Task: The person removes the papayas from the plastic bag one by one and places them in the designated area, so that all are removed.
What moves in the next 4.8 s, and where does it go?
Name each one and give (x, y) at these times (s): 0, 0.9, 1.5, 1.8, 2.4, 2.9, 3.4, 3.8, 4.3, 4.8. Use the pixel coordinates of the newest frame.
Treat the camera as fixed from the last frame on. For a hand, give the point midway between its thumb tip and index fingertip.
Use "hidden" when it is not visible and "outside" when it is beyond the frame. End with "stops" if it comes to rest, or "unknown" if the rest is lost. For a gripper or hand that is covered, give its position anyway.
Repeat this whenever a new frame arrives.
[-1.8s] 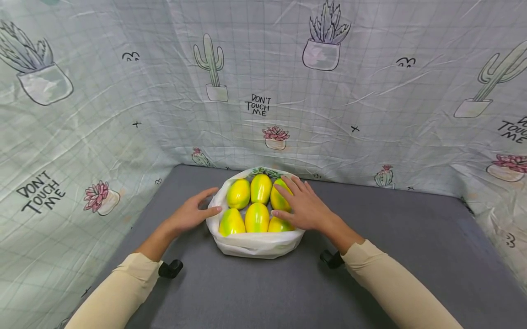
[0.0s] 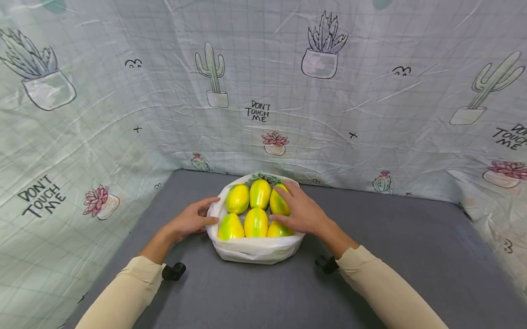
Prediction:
yellow-green papaya: (280, 199) (279, 198) (279, 199) (280, 198) (280, 193) (285, 189) (294, 188) (302, 188) (314, 190) (328, 190)
right hand: (271, 203) (271, 195) (272, 196) (274, 196) (275, 192) (281, 187) (289, 186) (297, 186) (311, 188) (324, 189)

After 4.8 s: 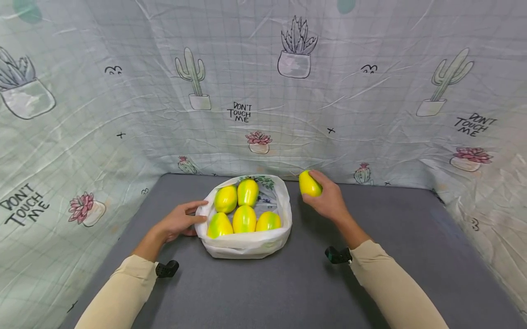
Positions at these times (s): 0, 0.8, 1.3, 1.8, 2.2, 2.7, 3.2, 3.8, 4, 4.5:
yellow-green papaya: (310, 185) (329, 186) (338, 187) (348, 188) (355, 190) (366, 190) (376, 191) (387, 190) (391, 191) (397, 193)
right hand: (307, 183) (325, 184) (334, 185) (345, 187) (353, 188) (362, 189) (373, 189) (386, 187) (389, 187) (397, 188)

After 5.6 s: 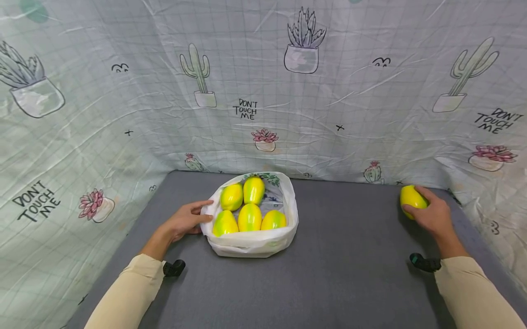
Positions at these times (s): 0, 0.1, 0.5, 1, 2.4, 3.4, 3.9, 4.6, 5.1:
right hand: (411, 196) (412, 196) (412, 198) (413, 198) (417, 196) (408, 187) (393, 185) (363, 189) (343, 195)

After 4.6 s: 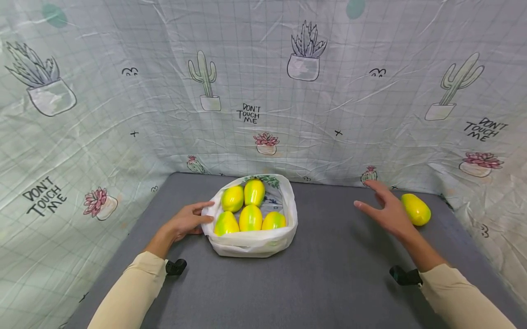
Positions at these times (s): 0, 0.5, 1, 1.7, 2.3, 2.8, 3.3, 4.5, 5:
right hand: (361, 192) (342, 197) (325, 203) (304, 208) (283, 203) (264, 195) (254, 189) (249, 184) (251, 183)

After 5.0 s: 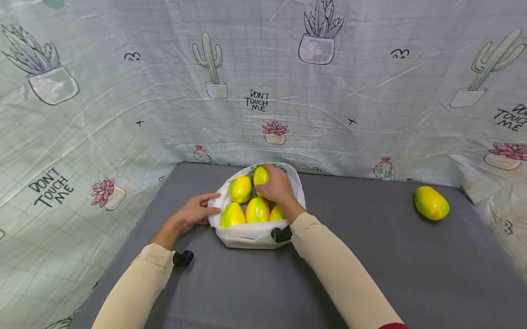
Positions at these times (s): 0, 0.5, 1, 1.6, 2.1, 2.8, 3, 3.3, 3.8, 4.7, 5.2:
yellow-green papaya: (262, 180) (268, 175) (281, 171) (294, 168) (311, 168) (330, 175) (334, 175) (341, 177) (351, 179) (367, 180) (374, 182)
right hand: (258, 175) (263, 171) (276, 168) (289, 165) (308, 165) (327, 169) (332, 171) (339, 172) (349, 173) (366, 174) (373, 176)

